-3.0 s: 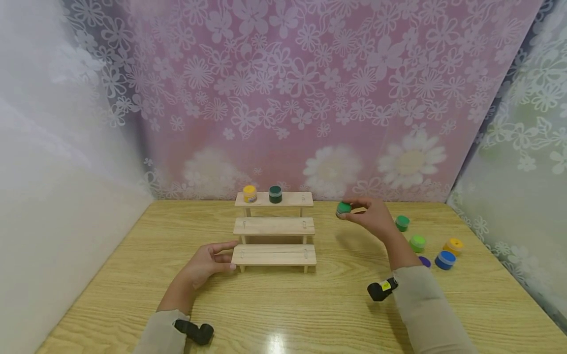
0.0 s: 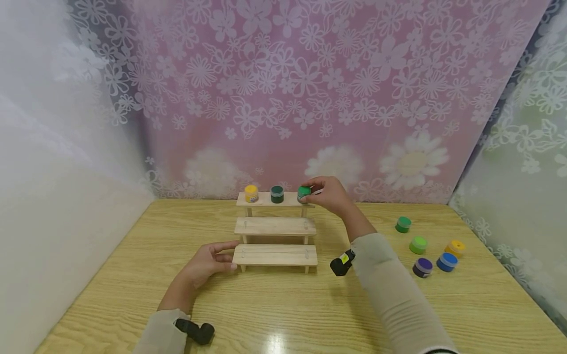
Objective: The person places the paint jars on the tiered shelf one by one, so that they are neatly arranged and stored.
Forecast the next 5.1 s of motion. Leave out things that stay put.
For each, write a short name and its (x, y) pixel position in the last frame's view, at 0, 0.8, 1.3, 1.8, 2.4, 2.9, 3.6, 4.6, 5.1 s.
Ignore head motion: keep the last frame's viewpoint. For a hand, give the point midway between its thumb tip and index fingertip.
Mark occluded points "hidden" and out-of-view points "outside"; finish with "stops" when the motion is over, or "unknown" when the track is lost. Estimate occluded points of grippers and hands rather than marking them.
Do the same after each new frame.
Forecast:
right hand: (306, 193) (314, 191) (322, 195) (332, 203) (348, 210) (361, 215) (383, 226) (418, 242) (425, 250)

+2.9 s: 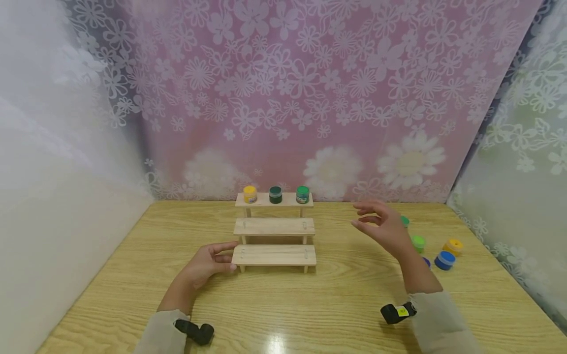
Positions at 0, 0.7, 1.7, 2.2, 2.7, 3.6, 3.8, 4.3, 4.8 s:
purple paint jar: (427, 263) (427, 263) (427, 263) (427, 263) (420, 267) (405, 265) (400, 262) (390, 255) (377, 243)
right hand: (359, 214) (381, 225) (415, 240) (422, 248) (423, 255) (409, 260) (404, 257) (394, 249) (381, 240)

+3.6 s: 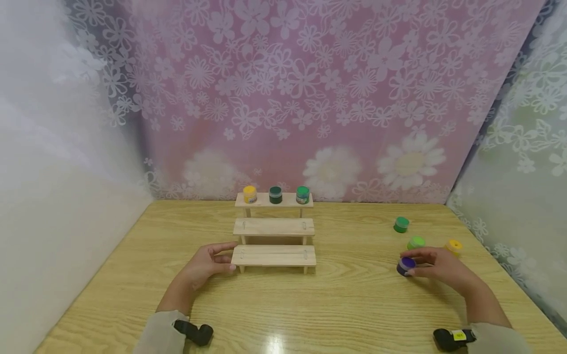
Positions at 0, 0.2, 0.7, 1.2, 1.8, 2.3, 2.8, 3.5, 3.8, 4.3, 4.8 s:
purple paint jar: (406, 266) (401, 263) (390, 256) (377, 244) (361, 239) (345, 235) (327, 232) (307, 225) (296, 223) (281, 220) (268, 220)
right hand: (409, 261) (404, 258) (394, 250) (381, 241) (366, 235) (350, 233) (332, 231) (310, 222) (300, 220) (285, 217) (270, 217)

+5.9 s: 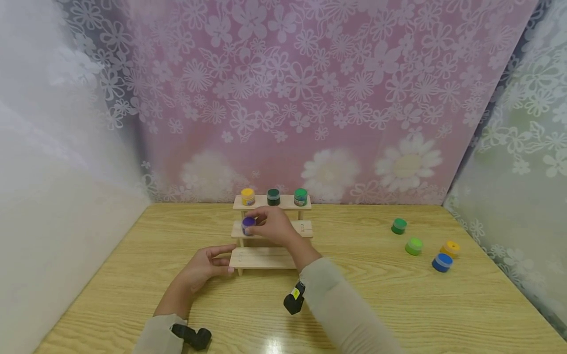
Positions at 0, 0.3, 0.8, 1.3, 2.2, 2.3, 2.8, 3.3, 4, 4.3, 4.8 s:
right hand: (252, 223) (252, 222) (263, 220) (272, 223) (293, 230) (296, 231) (311, 232) (324, 234) (346, 234) (357, 232) (376, 232)

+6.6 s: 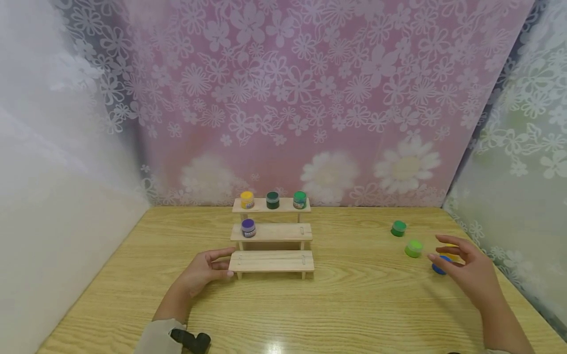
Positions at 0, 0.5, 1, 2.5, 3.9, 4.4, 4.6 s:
blue paint jar: (440, 265) (440, 265) (440, 265) (432, 260) (404, 250) (392, 248) (386, 247)
right hand: (437, 244) (446, 249) (448, 257) (436, 256) (411, 245) (398, 244) (393, 243)

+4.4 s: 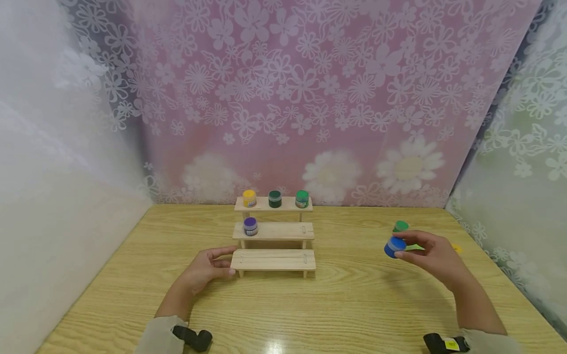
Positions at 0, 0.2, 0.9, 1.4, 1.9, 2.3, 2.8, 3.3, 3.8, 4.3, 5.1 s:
blue paint jar: (395, 248) (390, 247) (370, 242) (354, 240) (335, 236) (324, 232) (308, 228) (294, 221) (283, 221) (280, 226) (276, 226)
right hand: (401, 244) (396, 243) (376, 239) (360, 237) (342, 234) (329, 230) (313, 226) (297, 219) (287, 219) (283, 223) (280, 224)

